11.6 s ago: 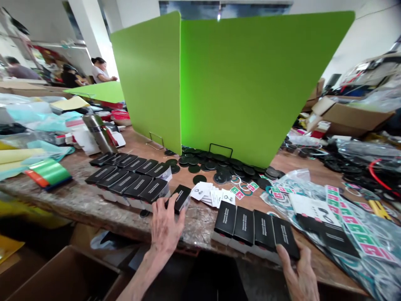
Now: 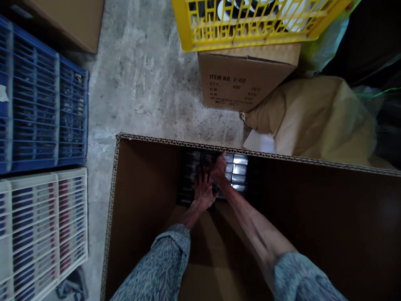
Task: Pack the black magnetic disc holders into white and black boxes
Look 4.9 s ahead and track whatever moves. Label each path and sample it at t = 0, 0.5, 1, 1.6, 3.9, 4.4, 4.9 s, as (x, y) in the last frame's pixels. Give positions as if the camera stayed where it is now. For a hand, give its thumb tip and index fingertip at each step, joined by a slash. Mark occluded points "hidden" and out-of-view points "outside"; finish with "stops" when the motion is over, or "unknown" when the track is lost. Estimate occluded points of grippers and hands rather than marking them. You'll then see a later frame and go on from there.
left hand: (217, 193)/(212, 171) (219, 218)/(218, 205) unknown

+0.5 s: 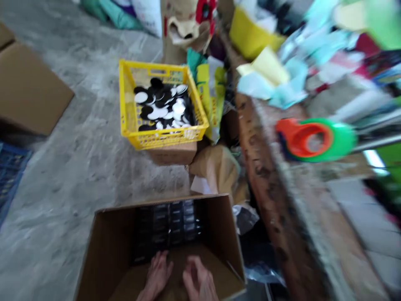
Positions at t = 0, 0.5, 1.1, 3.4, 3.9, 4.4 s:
row of black and white boxes: (373, 230) (373, 230) (377, 244) hidden (181, 227) (180, 226)
left hand: (167, 259)/(168, 250) outside/(382, 237) outside unknown

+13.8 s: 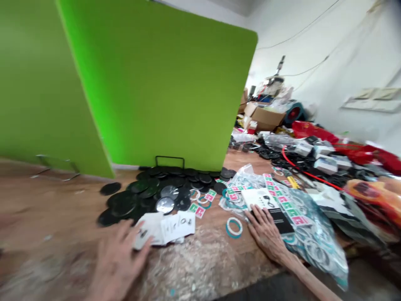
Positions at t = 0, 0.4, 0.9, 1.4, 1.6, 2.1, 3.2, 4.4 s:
bunch of white instruction leaflets: hidden (166, 229) (171, 221) (171, 224) (172, 224) (163, 225) (168, 224) (205, 227)
bunch of black magnetic discs: (128, 203) (128, 203) (128, 203) (128, 203) (128, 203) (128, 203) (128, 203) (143, 210)
right hand: (252, 226)/(245, 212) (251, 229)/(248, 212) (256, 221)/(258, 208) (264, 219)/(258, 214) (235, 232)/(229, 220) (189, 229)/(182, 218) (179, 254)/(176, 232) (201, 253)/(201, 228)

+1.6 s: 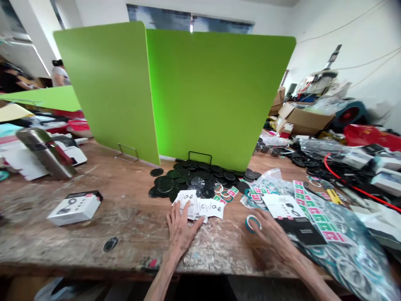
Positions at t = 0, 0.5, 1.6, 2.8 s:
bunch of white instruction leaflets: (199, 207) (192, 205) (194, 206) (222, 215)
bunch of black magnetic discs: (167, 184) (167, 184) (167, 184) (178, 191)
left hand: (198, 217)/(187, 203) (194, 216)/(189, 204) (195, 209)/(189, 201) (169, 181)/(163, 178)
right hand: (254, 224)/(249, 214) (212, 213)/(208, 203) (204, 228)/(202, 211) (221, 235)/(223, 214)

